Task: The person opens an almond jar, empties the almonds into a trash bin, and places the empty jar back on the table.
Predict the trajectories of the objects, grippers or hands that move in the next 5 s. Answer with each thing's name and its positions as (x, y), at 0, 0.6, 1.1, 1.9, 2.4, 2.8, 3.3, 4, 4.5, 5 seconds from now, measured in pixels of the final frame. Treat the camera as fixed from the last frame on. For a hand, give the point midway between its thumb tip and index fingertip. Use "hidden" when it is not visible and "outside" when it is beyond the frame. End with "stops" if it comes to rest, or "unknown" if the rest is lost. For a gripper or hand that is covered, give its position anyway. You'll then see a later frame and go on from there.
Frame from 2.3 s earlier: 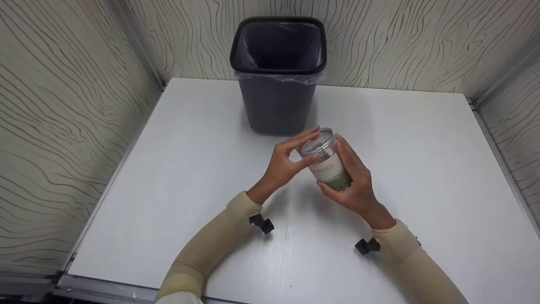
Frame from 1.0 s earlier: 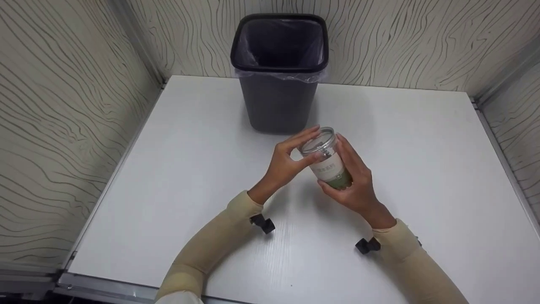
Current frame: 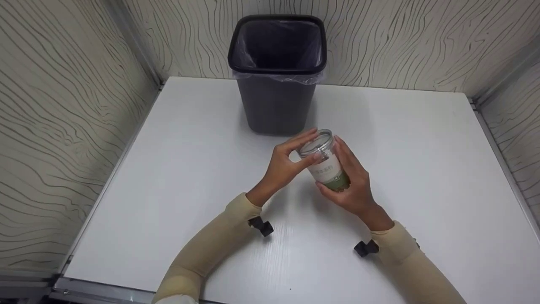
clear plastic jar lid: (315, 141) (314, 140) (308, 138) (299, 140) (297, 141) (294, 142) (293, 143) (294, 144) (294, 148) (294, 153)
left hand: (325, 152) (325, 151) (317, 148) (304, 146) (300, 147) (297, 146) (297, 147) (297, 149) stops

